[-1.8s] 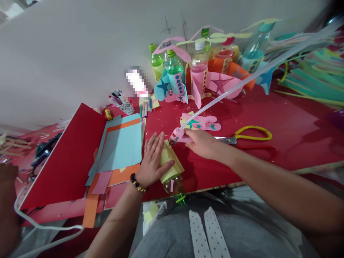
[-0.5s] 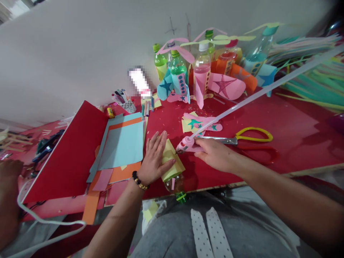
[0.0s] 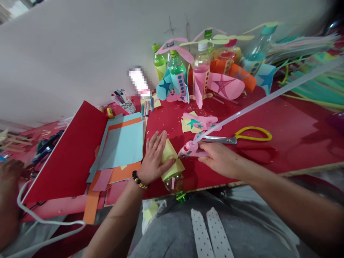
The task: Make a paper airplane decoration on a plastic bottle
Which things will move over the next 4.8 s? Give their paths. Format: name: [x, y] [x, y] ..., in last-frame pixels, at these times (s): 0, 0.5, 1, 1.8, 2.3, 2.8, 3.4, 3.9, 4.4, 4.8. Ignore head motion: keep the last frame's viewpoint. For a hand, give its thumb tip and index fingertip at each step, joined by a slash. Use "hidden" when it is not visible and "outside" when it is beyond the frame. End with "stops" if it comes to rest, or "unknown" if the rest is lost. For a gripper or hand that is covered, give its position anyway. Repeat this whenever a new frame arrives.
pink hot glue gun with long glue stick: [191, 148] [194, 154] [197, 157] [184, 139] [188, 147] [194, 157] [195, 159] [192, 154] [184, 143] [179, 135]
right hand: [199, 156]/[190, 151] [204, 162]/[194, 157] [207, 164]/[198, 162] [192, 147]/[185, 141] [198, 154]/[188, 151] [205, 164]/[197, 162] [206, 165]/[196, 163] [203, 161]/[193, 159] [194, 150]/[186, 146] [187, 142]/[180, 137]

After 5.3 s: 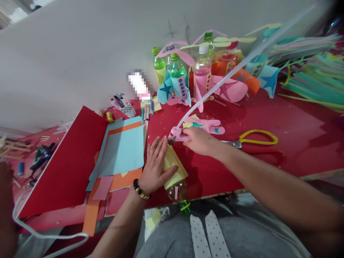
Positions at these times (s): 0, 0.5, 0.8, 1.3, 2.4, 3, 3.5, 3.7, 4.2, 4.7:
pink hot glue gun with long glue stick: [176, 135] [177, 137] [176, 135] [181, 142] [246, 132] [242, 110] [232, 108] stops
green plastic bottle wrapped in yellow paper: hidden hidden hidden [174, 172] [181, 169] [183, 170] stops
right hand: [186, 142]/[179, 138] [188, 143]/[181, 139] [187, 141]/[180, 138] [193, 149]/[184, 144] [250, 143]/[261, 146] [244, 113]/[246, 119] [233, 108]/[235, 112] [233, 109]/[234, 110] [232, 109]/[236, 111] [235, 108]/[237, 113]

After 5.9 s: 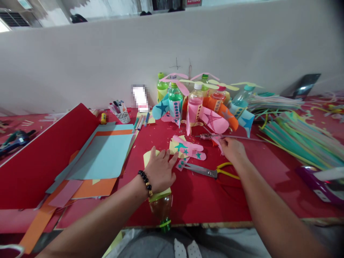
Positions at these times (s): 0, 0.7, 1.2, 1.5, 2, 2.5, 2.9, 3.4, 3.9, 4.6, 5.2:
green plastic bottle wrapped in yellow paper: [159, 188] [148, 189] [135, 192] [131, 193] [132, 190] [140, 162] [160, 131] [172, 141] [173, 157] [164, 168] [172, 162]
small pink paper scrap: hidden [152, 210] [126, 223] hidden hidden hidden hidden hidden hidden hidden hidden
left hand: [176, 172]/[179, 152] [158, 177]/[161, 154] [134, 182]/[133, 157] [127, 177]/[121, 153] [130, 168]/[129, 150] [124, 149]/[124, 138] [139, 140]/[137, 126] [156, 157]/[152, 140] [146, 153]/[162, 148] [157, 172]/[168, 148] [160, 176]/[170, 149]
right hand: [220, 139]/[221, 144] [224, 138]/[226, 141] [181, 176]/[184, 166] [138, 241]/[150, 220] [139, 223]/[146, 208] [154, 186]/[164, 165] [194, 119]/[192, 121] [204, 125]/[195, 123] [188, 135]/[186, 124] [175, 143]/[173, 133] [183, 139]/[181, 131]

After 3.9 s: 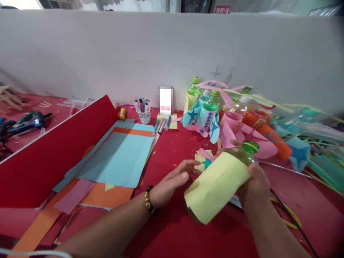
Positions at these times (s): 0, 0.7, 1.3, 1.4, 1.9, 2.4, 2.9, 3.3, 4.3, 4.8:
green plastic bottle wrapped in yellow paper: [219, 183] [206, 195] [216, 189] [220, 188] [218, 183] [213, 172] [212, 189] [200, 220] [201, 225] [204, 222]
small pink paper scrap: hidden hidden hidden hidden hidden [232, 171] [226, 168] [204, 182] [191, 170] [187, 173]
left hand: [189, 173]/[200, 166] [204, 203]/[206, 166] [205, 208]/[204, 166] [205, 215]/[206, 167] [205, 219]/[207, 166] [206, 209]/[201, 160] [207, 213]/[212, 173] [201, 188]/[197, 173] [190, 169]/[187, 172] [187, 167]/[183, 169]
right hand: [252, 162]/[238, 143] [227, 166]/[216, 150] [241, 163]/[228, 150] [244, 162]/[230, 150] [245, 158]/[235, 148] [247, 152]/[229, 150] [238, 151]/[224, 153] [208, 159]/[202, 162] [201, 163]/[194, 167] [205, 158]/[197, 165]

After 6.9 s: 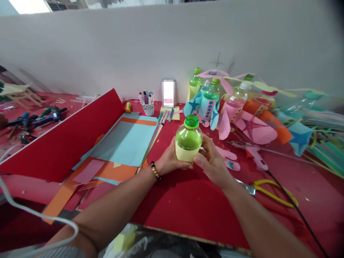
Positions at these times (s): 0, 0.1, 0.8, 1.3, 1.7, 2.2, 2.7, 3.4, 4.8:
green plastic bottle wrapped in yellow paper: [188, 143] [189, 143] [196, 155] [209, 150] [213, 147] [201, 153] [190, 169] [186, 173] [195, 174]
right hand: [194, 157]/[198, 134] [192, 159]/[196, 135] [197, 152]/[199, 138] [215, 144]/[210, 133] [220, 141]/[214, 131] [206, 146]/[203, 136] [188, 161]/[191, 141] [189, 154]/[187, 145] [226, 153]/[222, 146]

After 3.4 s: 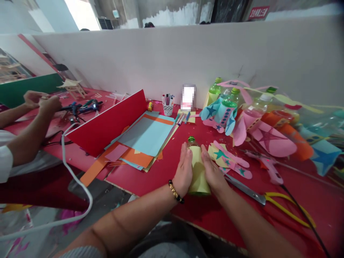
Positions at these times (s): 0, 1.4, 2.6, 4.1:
green plastic bottle wrapped in yellow paper: [197, 168] [205, 172] [202, 177] [203, 190]
long pink paper cutout: [231, 156] [230, 153] [230, 143] hidden
left hand: [190, 150]/[186, 142] [198, 139]/[199, 134] [196, 143]/[196, 140] [196, 153]/[207, 153]
right hand: [203, 151]/[201, 145] [238, 159]/[235, 152] [224, 159]/[217, 156] [228, 150]/[224, 154]

